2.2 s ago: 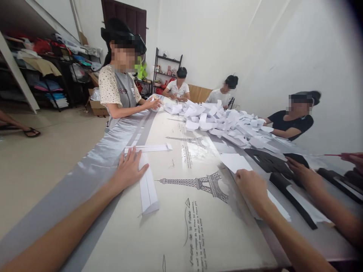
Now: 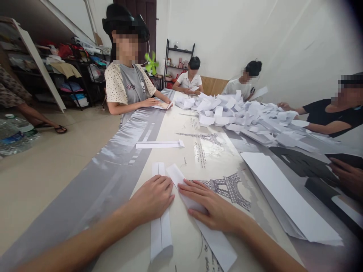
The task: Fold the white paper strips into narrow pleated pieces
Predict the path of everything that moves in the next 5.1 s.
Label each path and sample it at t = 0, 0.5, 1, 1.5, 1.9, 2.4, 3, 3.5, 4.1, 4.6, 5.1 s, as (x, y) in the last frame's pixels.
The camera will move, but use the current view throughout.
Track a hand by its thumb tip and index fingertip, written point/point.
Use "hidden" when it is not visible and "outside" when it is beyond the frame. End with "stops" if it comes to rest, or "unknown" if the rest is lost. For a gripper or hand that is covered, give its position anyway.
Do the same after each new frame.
white paper sheet folded into a strip: (199, 213) (199, 214) (201, 214) (204, 217) (205, 216) (208, 220) (199, 211) (203, 211) (223, 220) (210, 226) (212, 220)
folded white paper strip: (161, 212) (161, 212) (161, 212) (164, 211) (164, 210) (164, 212) (162, 211) (160, 208) (159, 204) stops
left hand: (174, 194)/(172, 191) (174, 194)/(172, 191) (178, 190)/(175, 187) (183, 191)/(179, 178) (184, 191)/(180, 179) (183, 192)/(185, 175) (182, 193)/(184, 174) (182, 193)/(181, 172) (196, 271)/(210, 264) (187, 208)/(187, 197) (185, 201)/(188, 188)
right hand: (189, 213)/(177, 189) (191, 214)/(177, 191) (192, 211)/(179, 192) (200, 205)/(184, 191) (209, 213)/(190, 197) outside/(233, 255) (202, 206)/(186, 191) (228, 240)/(212, 221) (213, 168)/(206, 170) (197, 194)/(188, 175) (202, 210)/(193, 191)

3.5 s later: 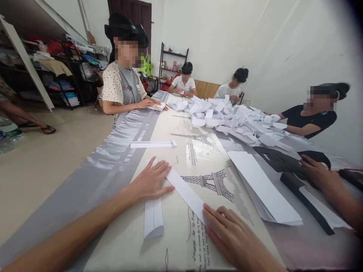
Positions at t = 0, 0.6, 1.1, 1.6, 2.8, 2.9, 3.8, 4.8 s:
white paper sheet folded into a strip: (189, 196) (203, 204) (195, 214) (196, 207) (183, 181) (184, 183) (185, 192) (185, 192)
left hand: (174, 187)/(173, 169) (183, 250)/(195, 243) (177, 200)/(178, 191) (176, 194)/(179, 183) (174, 178)/(171, 169) (174, 178)/(173, 169) (167, 174)/(170, 164) (168, 178)/(169, 166)
right hand: (212, 225)/(199, 210) (201, 165)/(195, 167) (186, 188)/(179, 171) (191, 201)/(183, 185) (178, 184)/(171, 170) (180, 177)/(171, 170) (173, 181)/(165, 168) (171, 186)/(165, 168)

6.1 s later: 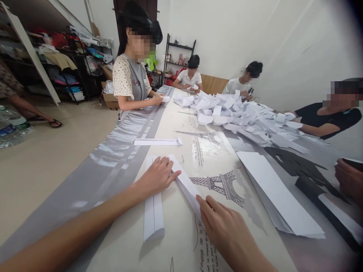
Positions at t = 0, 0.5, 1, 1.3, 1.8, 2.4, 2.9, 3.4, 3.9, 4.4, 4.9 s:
white paper sheet folded into a strip: (191, 191) (190, 189) (190, 189) (191, 190) (195, 195) (192, 192) (191, 190) (192, 193) (193, 194) (195, 188) (190, 178)
left hand: (180, 172)/(173, 171) (179, 176)/(176, 164) (178, 176)/(176, 163) (181, 176)/(176, 163) (182, 176)/(174, 160) (177, 175)/(173, 159) (176, 176)/(175, 160) (177, 176)/(173, 159) (179, 176)/(173, 160) (172, 173)/(183, 167) (175, 175)/(177, 173)
right hand: (207, 205)/(197, 197) (210, 208)/(195, 198) (201, 227)/(190, 202) (204, 245)/(194, 210) (215, 271)/(202, 230) (188, 187)/(180, 183) (193, 198)/(185, 192) (204, 197)/(202, 207) (183, 174)/(189, 187) (197, 186)/(195, 182) (207, 176)/(203, 180)

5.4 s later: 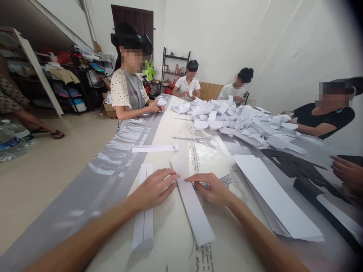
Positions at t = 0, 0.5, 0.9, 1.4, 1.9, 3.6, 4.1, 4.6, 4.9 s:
left hand: (174, 186)/(181, 179) (177, 188)/(180, 180) (173, 185)/(175, 180) (173, 184)/(177, 173) (173, 182)/(174, 173) (166, 178)/(168, 178) (160, 178)/(161, 183) (159, 176)/(164, 179) (173, 180)/(169, 176)
right hand: (195, 182)/(183, 183) (191, 188)/(183, 177) (177, 196)/(173, 176) (178, 195)/(170, 178) (180, 197)/(170, 181) (181, 193)/(173, 188) (180, 196)/(172, 193) (179, 196)/(172, 195) (180, 200)/(172, 190)

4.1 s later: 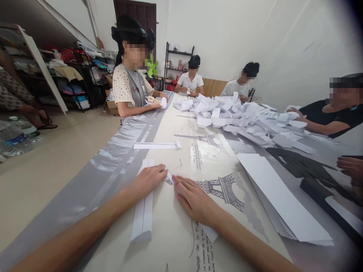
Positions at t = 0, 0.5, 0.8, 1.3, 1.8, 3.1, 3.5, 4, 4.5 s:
left hand: (161, 175)/(162, 180) (160, 173)/(165, 176) (174, 177)/(170, 174) (180, 183)/(173, 172) (182, 185)/(173, 169) (184, 187)/(174, 169) (184, 185)/(173, 170) (184, 185)/(174, 171) (183, 185)/(173, 165)
right hand: (181, 194)/(173, 190) (180, 194)/(173, 193) (181, 198)/(173, 188) (203, 231)/(191, 209) (202, 213)/(205, 217) (201, 214)/(197, 208) (201, 242)/(195, 207) (225, 247)/(211, 219) (222, 250)/(206, 220)

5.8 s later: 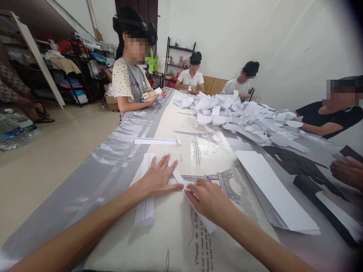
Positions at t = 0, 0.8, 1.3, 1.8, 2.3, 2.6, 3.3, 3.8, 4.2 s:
white paper sheet folded into a strip: (192, 198) (191, 196) (186, 189) (180, 190) (179, 196) (179, 195) (176, 192) (176, 187) (175, 188)
folded white paper strip: (146, 190) (146, 190) (146, 190) (146, 190) (147, 189) (159, 186) (161, 186) stops
left hand: (184, 187)/(179, 162) (179, 182)/(173, 160) (165, 154)/(165, 148) (170, 159)/(168, 162) (157, 168)/(155, 172) (169, 170)/(171, 164) (172, 171)/(172, 160) (170, 169)/(171, 161) (171, 169)/(172, 166)
right hand: (188, 189)/(188, 195) (181, 176)/(179, 177) (181, 183)/(184, 183) (176, 178)/(176, 165) (178, 185)/(170, 182) (178, 183)/(172, 183) (176, 238)/(171, 213) (187, 232)/(170, 221) (183, 227)/(174, 226)

